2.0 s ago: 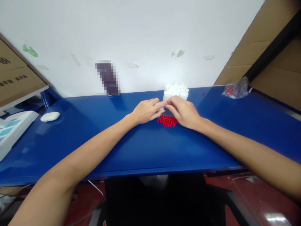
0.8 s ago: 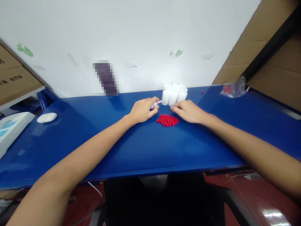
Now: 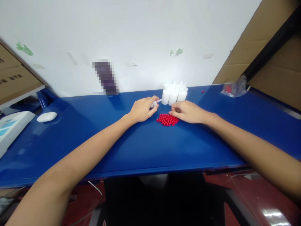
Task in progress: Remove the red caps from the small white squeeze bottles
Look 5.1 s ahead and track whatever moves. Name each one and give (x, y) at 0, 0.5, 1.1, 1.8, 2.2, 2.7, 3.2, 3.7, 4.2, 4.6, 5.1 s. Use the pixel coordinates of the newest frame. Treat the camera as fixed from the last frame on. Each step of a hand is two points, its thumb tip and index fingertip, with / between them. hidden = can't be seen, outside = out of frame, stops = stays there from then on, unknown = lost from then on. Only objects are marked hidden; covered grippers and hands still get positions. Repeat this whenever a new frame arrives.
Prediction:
small white squeeze bottle: (154, 104) (154, 104) (154, 104) (161, 108) (166, 102) (168, 104) stops
small white squeeze bottle: hidden hidden hidden hidden (153, 104) (154, 106) (157, 110) (159, 111) (155, 108) stops
small red cap: hidden hidden hidden hidden (159, 101) (159, 102) (162, 109) hidden hidden hidden hidden
left hand: (158, 106)/(158, 101) (158, 106)/(158, 101) (158, 106)/(158, 101) (164, 114)/(164, 104) (161, 108)/(160, 98) (161, 109)/(158, 103) (164, 113)/(163, 104) (163, 113)/(158, 111) (157, 108)/(161, 105) (157, 107)/(159, 106) (157, 108)/(158, 106)
right hand: (170, 113)/(177, 116) (173, 112)/(175, 116) (172, 114)/(173, 118) (167, 108)/(168, 112) (171, 104)/(173, 109) (171, 108)/(172, 111) (164, 115)/(162, 112) (163, 112)/(166, 116) (173, 108)/(178, 113) (176, 114)/(180, 115) (175, 113)/(177, 117)

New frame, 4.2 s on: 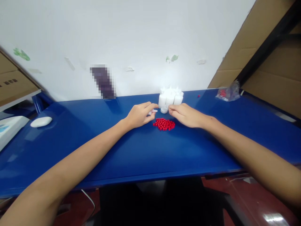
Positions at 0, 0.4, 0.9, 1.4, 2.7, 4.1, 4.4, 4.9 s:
small white squeeze bottle: (151, 112) (149, 111) (149, 112) (153, 114) (169, 105) hidden hidden hidden
small white squeeze bottle: hidden hidden hidden hidden (145, 107) (154, 115) (156, 117) (153, 115)
small red cap: hidden hidden hidden hidden (147, 102) (157, 113) (159, 116) hidden
left hand: (153, 112)/(157, 109) (154, 112)/(155, 110) (154, 112)/(155, 111) (159, 117)/(157, 112) (147, 110)/(150, 99) (153, 117)/(161, 110) (154, 116)/(159, 112) (156, 116)/(156, 117)
right hand: (169, 112)/(174, 117) (173, 118)/(176, 119) (171, 117)/(173, 121) (168, 113)/(164, 116) (172, 107)/(166, 102) (159, 118)/(160, 117) (158, 117)/(162, 121) (161, 116)/(167, 123)

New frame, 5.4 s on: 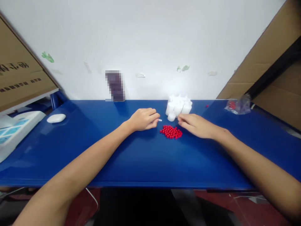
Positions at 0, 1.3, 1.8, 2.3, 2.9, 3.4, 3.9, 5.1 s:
small white squeeze bottle: (158, 120) (163, 121) (165, 125) (164, 120) (177, 111) hidden hidden hidden
small white squeeze bottle: hidden hidden hidden hidden hidden (164, 120) hidden (157, 121)
small red cap: hidden hidden hidden hidden hidden (168, 117) (170, 125) hidden
left hand: (157, 119)/(157, 119) (161, 120)/(162, 123) (164, 122)/(164, 126) (162, 115)/(164, 113) (159, 109)/(158, 116) (168, 122)/(169, 119) (170, 128)/(165, 126) (157, 120)/(159, 120)
right hand: (179, 122)/(183, 126) (179, 123)/(174, 120) (172, 128)/(168, 127) (177, 122)/(169, 122) (183, 116)/(175, 110) (174, 121)/(174, 121) (168, 128)/(178, 133) (181, 125)/(186, 128)

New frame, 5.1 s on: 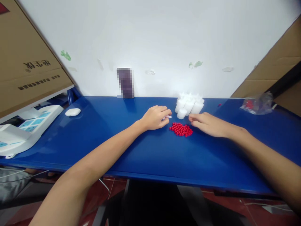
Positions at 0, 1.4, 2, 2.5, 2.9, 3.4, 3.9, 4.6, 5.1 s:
small white squeeze bottle: (166, 117) (164, 116) (166, 117) (167, 115) (171, 112) (188, 109) hidden hidden hidden
small red cap: hidden hidden hidden hidden hidden (171, 112) (180, 117) hidden hidden
left hand: (166, 117)/(168, 117) (167, 116)/(168, 116) (170, 117)/(167, 118) (166, 119)/(175, 110) (169, 119)/(177, 104) (169, 114)/(171, 114) (178, 122)/(178, 116) (179, 122)/(178, 121) (183, 124)/(183, 124)
right hand: (191, 122)/(196, 126) (188, 125)/(189, 129) (187, 123)/(186, 125) (179, 128)/(166, 117) (182, 122)/(173, 110) (189, 113)/(183, 105) (178, 120)/(180, 119) (180, 119)/(191, 128) (183, 122)/(187, 132)

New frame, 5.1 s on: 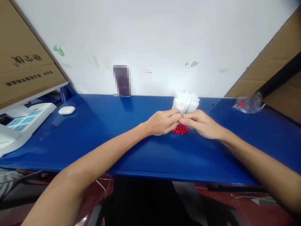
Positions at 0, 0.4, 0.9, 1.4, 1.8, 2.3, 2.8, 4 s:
small white squeeze bottle: hidden hidden (155, 104) (159, 112) (144, 107) (147, 110) (157, 109) (157, 110)
left hand: (179, 123)/(179, 122) (182, 122)/(182, 123) (158, 103)/(157, 109) (162, 111)/(160, 114) (150, 105)/(146, 108) (153, 108)/(153, 111) (160, 104)/(159, 113) (160, 106)/(159, 114)
right hand: (179, 120)/(182, 130) (182, 119)/(188, 130) (194, 110)/(208, 119) (181, 119)/(187, 124) (187, 114)/(182, 115) (184, 119)/(177, 120) (186, 116)/(179, 116) (188, 121)/(176, 120)

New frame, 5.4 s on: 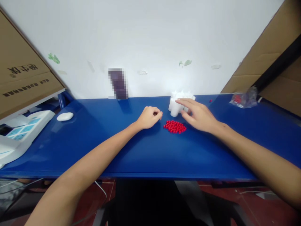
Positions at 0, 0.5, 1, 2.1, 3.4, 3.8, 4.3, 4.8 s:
small white squeeze bottle: (175, 110) (175, 110) (178, 113) (180, 113) (185, 117) (183, 116) stops
left hand: (162, 113)/(160, 120) (164, 119)/(167, 121) (165, 120)/(168, 121) (164, 120)/(168, 121) (164, 120)/(168, 122) (164, 121)/(168, 122) (166, 122)/(171, 121) (167, 121)/(170, 122)
right hand: (183, 112)/(175, 102) (181, 113)/(177, 104) (180, 112)/(181, 101) (181, 109)/(179, 107) (184, 108)/(187, 116) (181, 109)/(179, 113) (179, 111)/(175, 112) (177, 113)/(174, 110)

